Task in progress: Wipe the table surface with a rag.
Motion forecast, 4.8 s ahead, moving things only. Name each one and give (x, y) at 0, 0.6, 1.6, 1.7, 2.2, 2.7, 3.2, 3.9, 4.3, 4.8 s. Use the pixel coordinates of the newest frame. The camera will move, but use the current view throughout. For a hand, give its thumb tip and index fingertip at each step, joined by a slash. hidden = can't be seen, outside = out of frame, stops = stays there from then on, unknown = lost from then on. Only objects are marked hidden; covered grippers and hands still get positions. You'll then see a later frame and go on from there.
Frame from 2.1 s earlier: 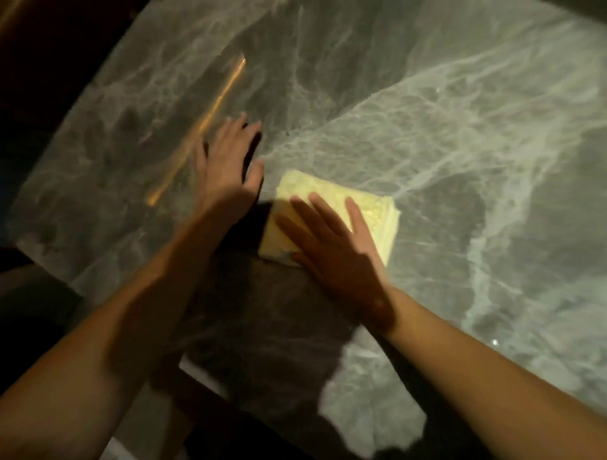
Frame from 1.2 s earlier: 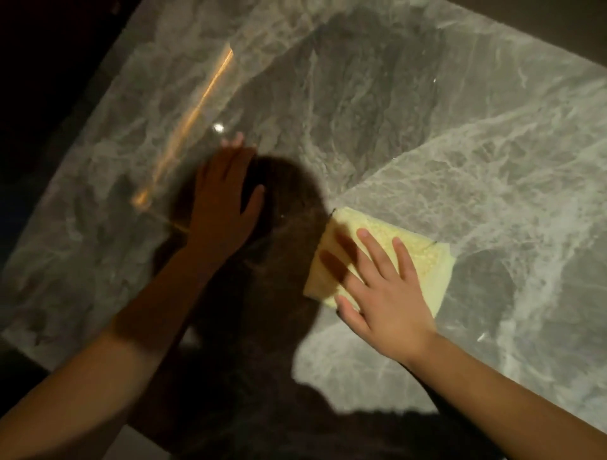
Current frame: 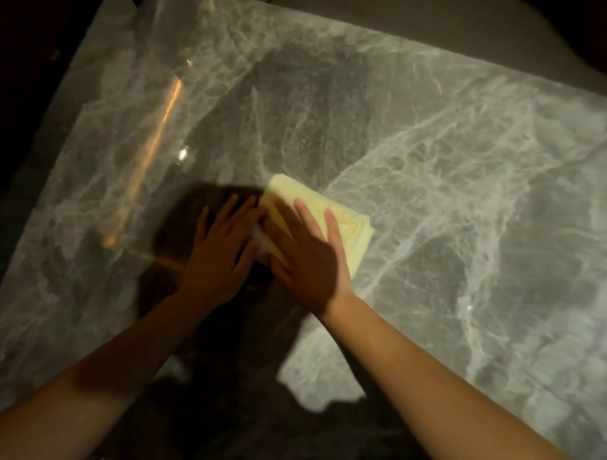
yellow rag: (315, 228) (530, 338) (311, 214) (279, 190) (209, 85) (285, 154) (333, 208) (351, 47) (364, 133) (399, 279)
left hand: (257, 238)/(264, 205) (313, 241)/(315, 206) (243, 198)/(244, 176) (208, 177)/(208, 156) (195, 116)/(176, 83) (185, 142)/(167, 114) (248, 140)/(237, 109) (297, 121)/(283, 85) (298, 137)/(293, 99) (361, 184)/(371, 152)
right hand: (275, 257)/(268, 220) (486, 340)/(495, 303) (275, 239)/(270, 206) (242, 212)/(236, 180) (182, 112)/(165, 81) (254, 177)/(248, 143) (297, 231)/(295, 195) (323, 65)/(321, 35) (334, 163)/(328, 130) (371, 280)/(363, 257)

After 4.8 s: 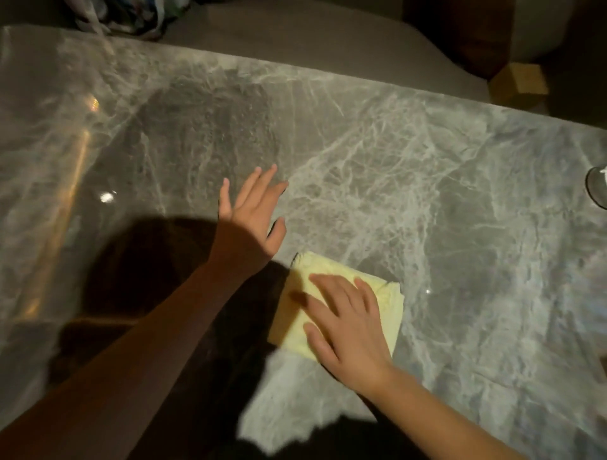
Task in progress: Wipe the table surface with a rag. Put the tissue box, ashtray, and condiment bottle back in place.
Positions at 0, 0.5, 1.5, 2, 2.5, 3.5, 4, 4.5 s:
yellow rag: (337, 311) (354, 164) (394, 284) (416, 275) (461, 138) (484, 338) (483, 370) (471, 400)
left hand: (280, 219)/(284, 184) (299, 160)/(293, 127) (339, 243)/(337, 209) (380, 248)/(365, 217) (402, 231)/(386, 199) (444, 271)/(431, 248) (473, 349)/(452, 322) (443, 421)/(425, 397)
right hand: (309, 320)/(298, 295) (331, 161)/(329, 129) (365, 300)/(364, 256) (386, 289)/(381, 249) (437, 146)/(437, 116) (464, 369)/(448, 322) (525, 366)/(529, 335) (504, 347)/(488, 336)

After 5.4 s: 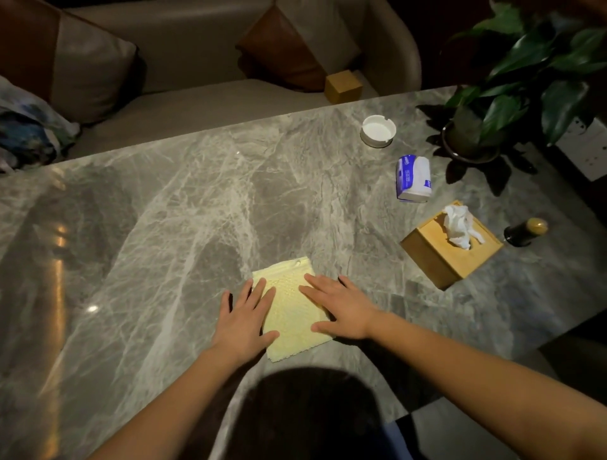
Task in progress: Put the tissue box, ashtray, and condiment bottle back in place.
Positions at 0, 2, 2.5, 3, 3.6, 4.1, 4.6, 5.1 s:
yellow rag: (292, 308) hidden hidden hidden (384, 252) stops
white round ashtray: (377, 131) (379, 129) (406, 129) stops
condiment bottle with gold cap: (525, 231) (525, 231) (525, 231) (525, 231) (525, 231) (519, 219) (512, 206) (512, 206)
left hand: (280, 327)/(273, 281) (377, 130)/(367, 129) (401, 125)/(390, 126) (413, 143)/(389, 149) (514, 189)/(510, 193) (519, 217)/(515, 225) (498, 198)/(505, 202) (423, 201)/(402, 206)

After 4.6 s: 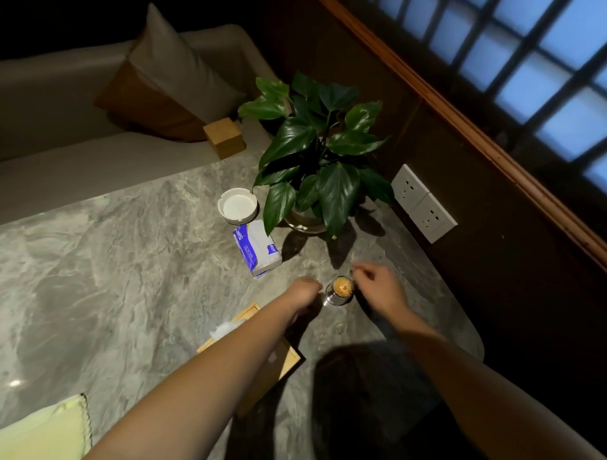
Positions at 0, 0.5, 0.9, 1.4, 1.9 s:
wooden tissue box: (261, 360) (261, 360) (252, 357) (272, 323) (285, 303)
left hand: (317, 286)/(325, 289) (211, 311)/(202, 312) (216, 353)/(233, 363) (233, 323)/(247, 324) (251, 302)/(260, 293)
right hand: (356, 271)/(351, 264) (266, 317)/(267, 312) (263, 321)/(258, 320) (291, 294)/(283, 295) (307, 273)/(300, 278)

